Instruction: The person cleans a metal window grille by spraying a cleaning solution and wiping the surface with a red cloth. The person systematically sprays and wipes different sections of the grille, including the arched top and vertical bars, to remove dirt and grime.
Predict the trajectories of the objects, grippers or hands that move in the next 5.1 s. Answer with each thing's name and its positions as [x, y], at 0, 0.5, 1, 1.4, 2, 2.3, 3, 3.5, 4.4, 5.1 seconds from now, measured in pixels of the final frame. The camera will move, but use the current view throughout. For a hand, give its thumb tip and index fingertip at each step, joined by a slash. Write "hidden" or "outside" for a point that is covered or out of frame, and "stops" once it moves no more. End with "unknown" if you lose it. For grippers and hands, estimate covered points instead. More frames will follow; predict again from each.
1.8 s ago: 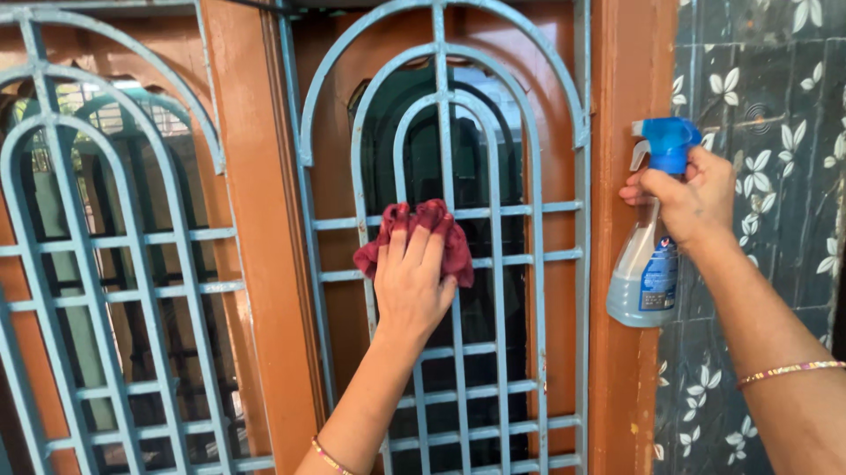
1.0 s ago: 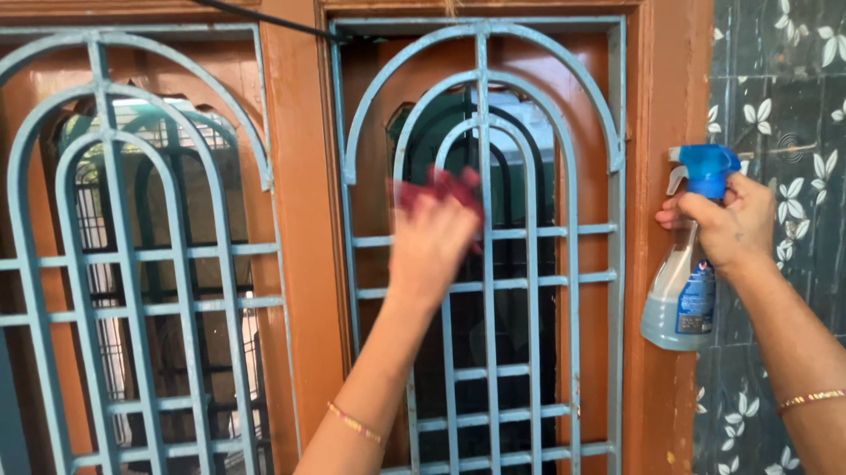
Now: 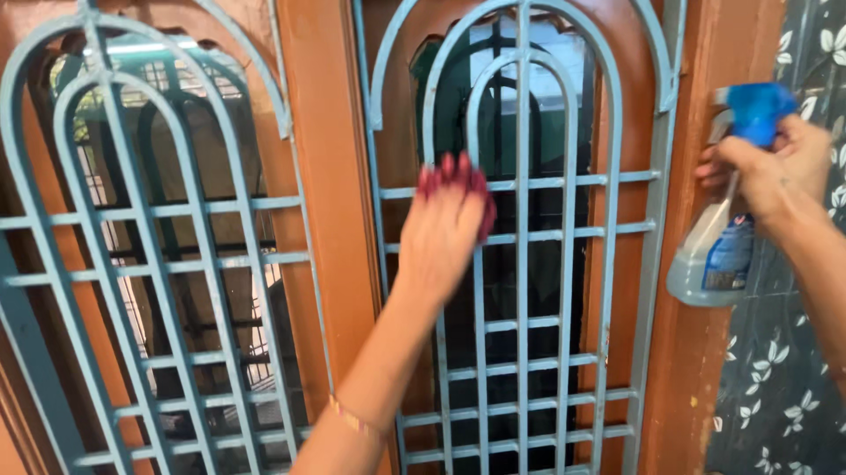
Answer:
red cloth: [459, 202] [424, 253] [424, 258] [412, 210] [402, 256] [415, 371] outside outside outside outside
clear spray bottle with blue nozzle: [728, 202] [556, 253] [554, 250] [553, 255] [567, 260] [588, 308] outside outside outside outside
left hand: [470, 203]/[473, 178] [441, 242]/[435, 215] [450, 248]/[436, 223] [436, 216]/[424, 187] [425, 265]/[417, 238] [442, 375]/[425, 353] outside outside outside outside
right hand: [717, 152]/[719, 139] [542, 206]/[554, 171] [537, 207]/[557, 200] [540, 210]/[557, 202] [543, 218]/[565, 211] [570, 280]/[574, 253] outside outside outside outside

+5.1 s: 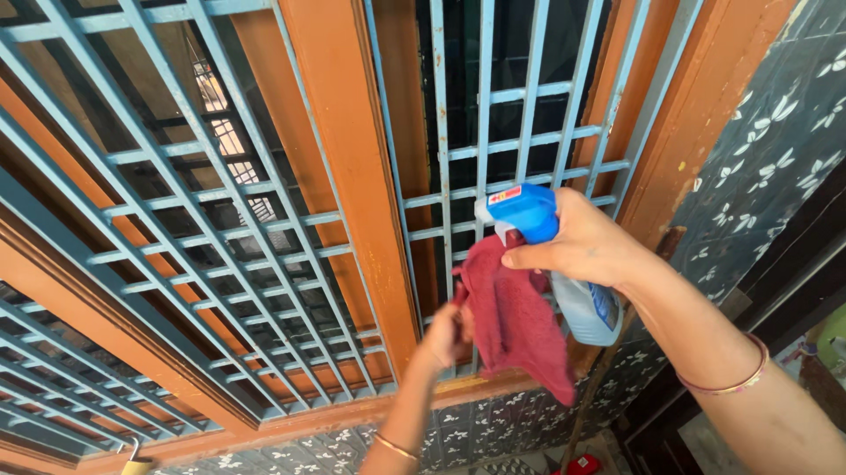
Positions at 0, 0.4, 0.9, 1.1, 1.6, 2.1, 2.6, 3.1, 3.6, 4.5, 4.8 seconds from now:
red cloth: [513, 314] [530, 306] [524, 329] [531, 315] [496, 303] outside outside outside [465, 10] outside outside
clear spray bottle with blue nozzle: [562, 264] [601, 226] [600, 292] [588, 280] [596, 315] [650, 131] [648, 66] [658, 71] [663, 77] stops
left hand: [464, 285]/[494, 282] [434, 329]/[508, 306] [469, 322]/[503, 296] [459, 315]/[517, 292] [471, 286]/[480, 269] [476, 21]/outside outside outside [517, 74]/outside outside outside
right hand: [509, 262]/[512, 244] [550, 210]/[556, 188] [537, 291]/[535, 268] [540, 273]/[537, 251] [541, 299]/[522, 274] [612, 84]/[622, 86] [620, 11]/[637, 7] [629, 21]/[642, 8] [633, 32]/[648, 22] stops

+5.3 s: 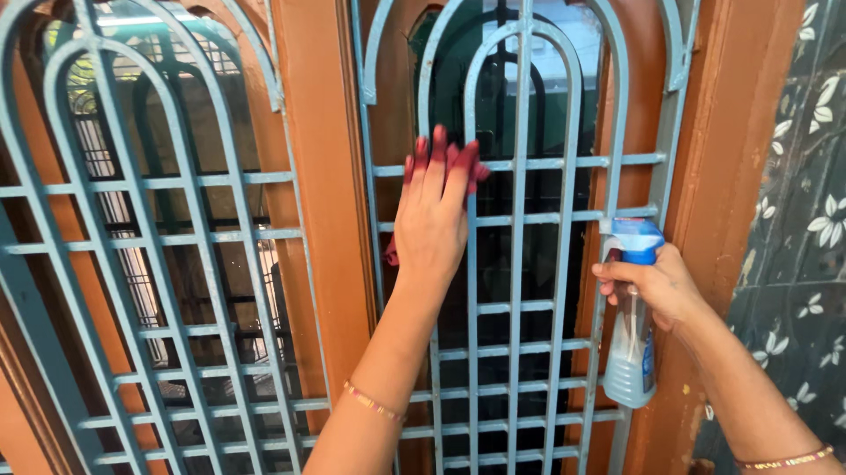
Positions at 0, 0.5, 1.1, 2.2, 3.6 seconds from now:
red cloth: [442, 185] [446, 186] [506, 215] outside [439, 473]
clear spray bottle with blue nozzle: [633, 314] [639, 394] [660, 452] outside outside
left hand: [458, 184]/[465, 153] [480, 195]/[486, 162] [567, 229]/[576, 213] outside outside/[458, 456]
right hand: [597, 269]/[609, 263] [613, 342]/[623, 326] [634, 403]/[644, 397] outside outside

